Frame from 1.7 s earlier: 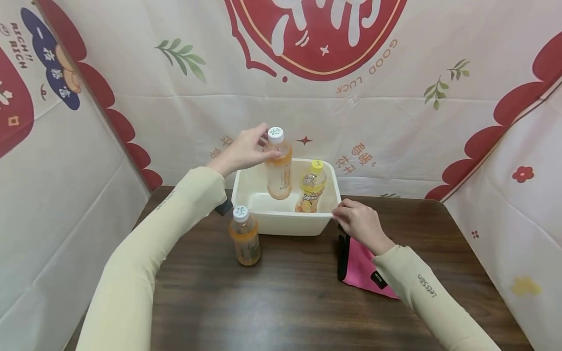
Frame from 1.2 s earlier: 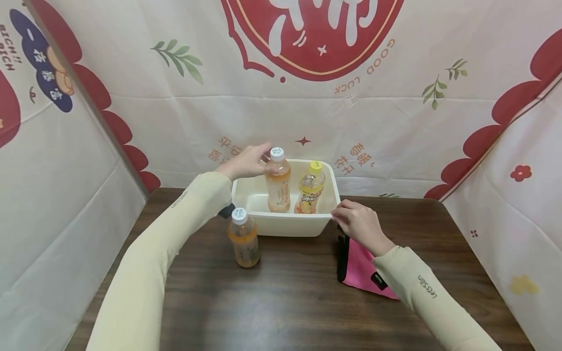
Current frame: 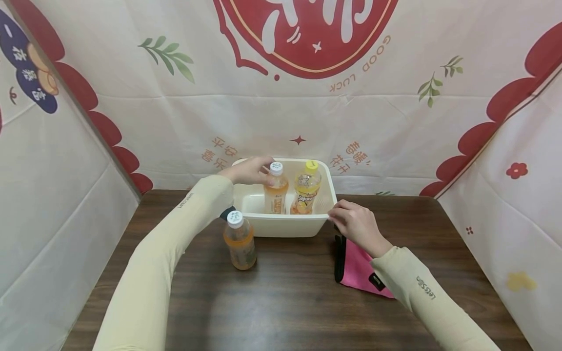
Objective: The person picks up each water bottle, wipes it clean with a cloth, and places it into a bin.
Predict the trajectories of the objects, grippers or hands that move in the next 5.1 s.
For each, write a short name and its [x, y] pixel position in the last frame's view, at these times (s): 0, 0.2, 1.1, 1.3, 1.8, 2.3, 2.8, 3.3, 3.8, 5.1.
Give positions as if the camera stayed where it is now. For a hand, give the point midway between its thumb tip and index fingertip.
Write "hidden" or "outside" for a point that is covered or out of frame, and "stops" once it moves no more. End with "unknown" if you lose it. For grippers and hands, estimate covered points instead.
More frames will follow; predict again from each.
left hand: [286, 176] [286, 175] [248, 162] [242, 185] [240, 225] [249, 225] stops
right hand: [337, 216] [337, 217] [336, 216] [337, 216] [336, 216] [336, 216] [337, 216] [359, 231] [363, 252] [357, 259]

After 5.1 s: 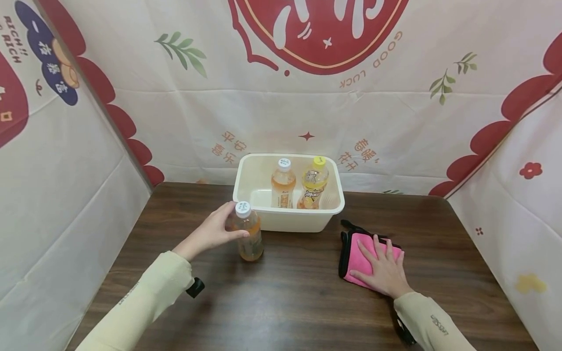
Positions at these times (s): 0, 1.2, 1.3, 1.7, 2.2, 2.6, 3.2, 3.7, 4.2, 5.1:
pink cloth with black trim: [367, 255] [370, 252] [370, 253] [370, 251] [369, 247] [364, 241] [349, 242] [335, 245] [310, 237] [277, 215]
right hand: [363, 256] [369, 252] [370, 252] [373, 252] [377, 247] [375, 242] [362, 248] [350, 247] [325, 242] [292, 219]

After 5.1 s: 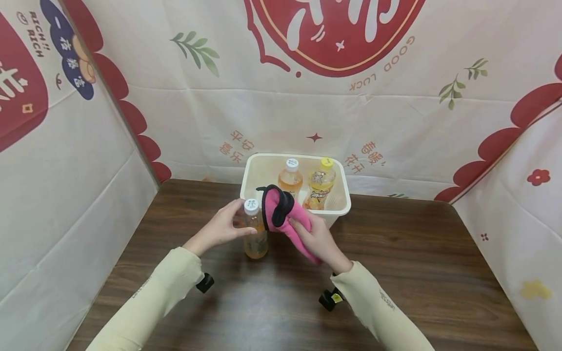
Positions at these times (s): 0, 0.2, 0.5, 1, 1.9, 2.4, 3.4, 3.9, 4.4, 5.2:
pink cloth with black trim: [290, 218] [285, 217] [276, 217] [273, 226] [271, 248] [264, 215] [275, 254] [267, 223] [267, 217] [274, 253]
right hand: [301, 222] [294, 219] [282, 220] [277, 230] [277, 251] [273, 220] [279, 251] [276, 228] [275, 223] [278, 253]

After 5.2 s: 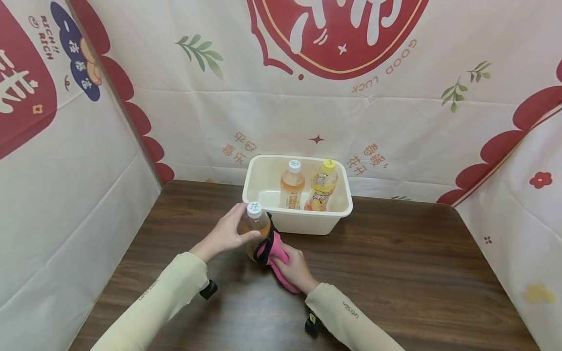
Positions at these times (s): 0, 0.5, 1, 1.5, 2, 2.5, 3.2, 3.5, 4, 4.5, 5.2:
white-capped orange drink bottle: [256, 233] [256, 234] [255, 237] [257, 238] [256, 241] [256, 237] [255, 241] [256, 246] [257, 236] stops
pink cloth with black trim: [276, 253] [278, 254] [293, 245] [288, 213] [270, 220] [274, 253] [270, 226] [268, 223] [274, 256] [273, 243] [273, 233]
right hand: [281, 254] [285, 256] [301, 250] [298, 222] [277, 228] [281, 259] [279, 234] [278, 231] [280, 261] [282, 249] [282, 245]

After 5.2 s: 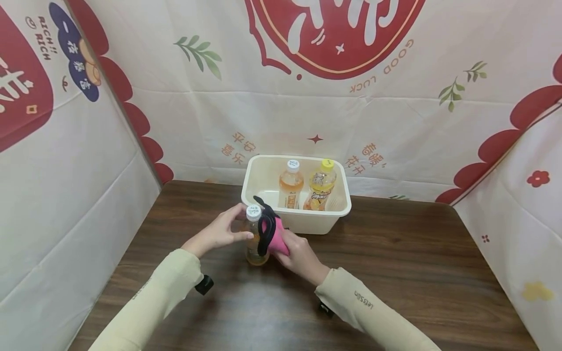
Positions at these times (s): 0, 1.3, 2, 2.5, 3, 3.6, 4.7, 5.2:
pink cloth with black trim: [272, 233] [281, 248] [288, 229] [273, 223] [271, 234] [271, 254] [271, 250] [272, 250]
right hand: [281, 244] [292, 254] [299, 235] [281, 229] [277, 240] [277, 258] [277, 251] [278, 252]

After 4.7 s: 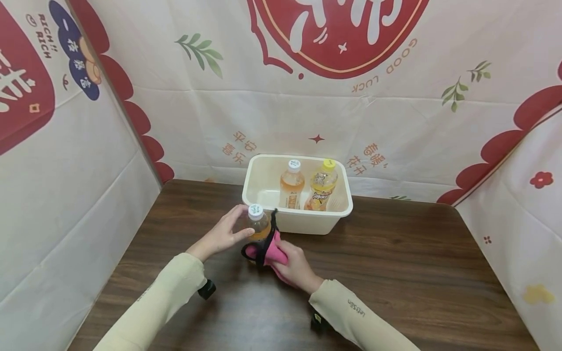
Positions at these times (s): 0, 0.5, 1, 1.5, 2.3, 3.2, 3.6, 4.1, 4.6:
white-capped orange drink bottle: [258, 232] [260, 233] [257, 242] [259, 232] [258, 232] [257, 242] [256, 245] [259, 239] [259, 237]
pink cloth with black trim: [271, 251] [273, 250] [267, 223] [272, 250] [274, 253] [287, 225] [270, 226] [275, 257] [275, 251]
right hand: [277, 251] [279, 252] [276, 228] [278, 251] [282, 258] [294, 234] [278, 233] [279, 259] [280, 256]

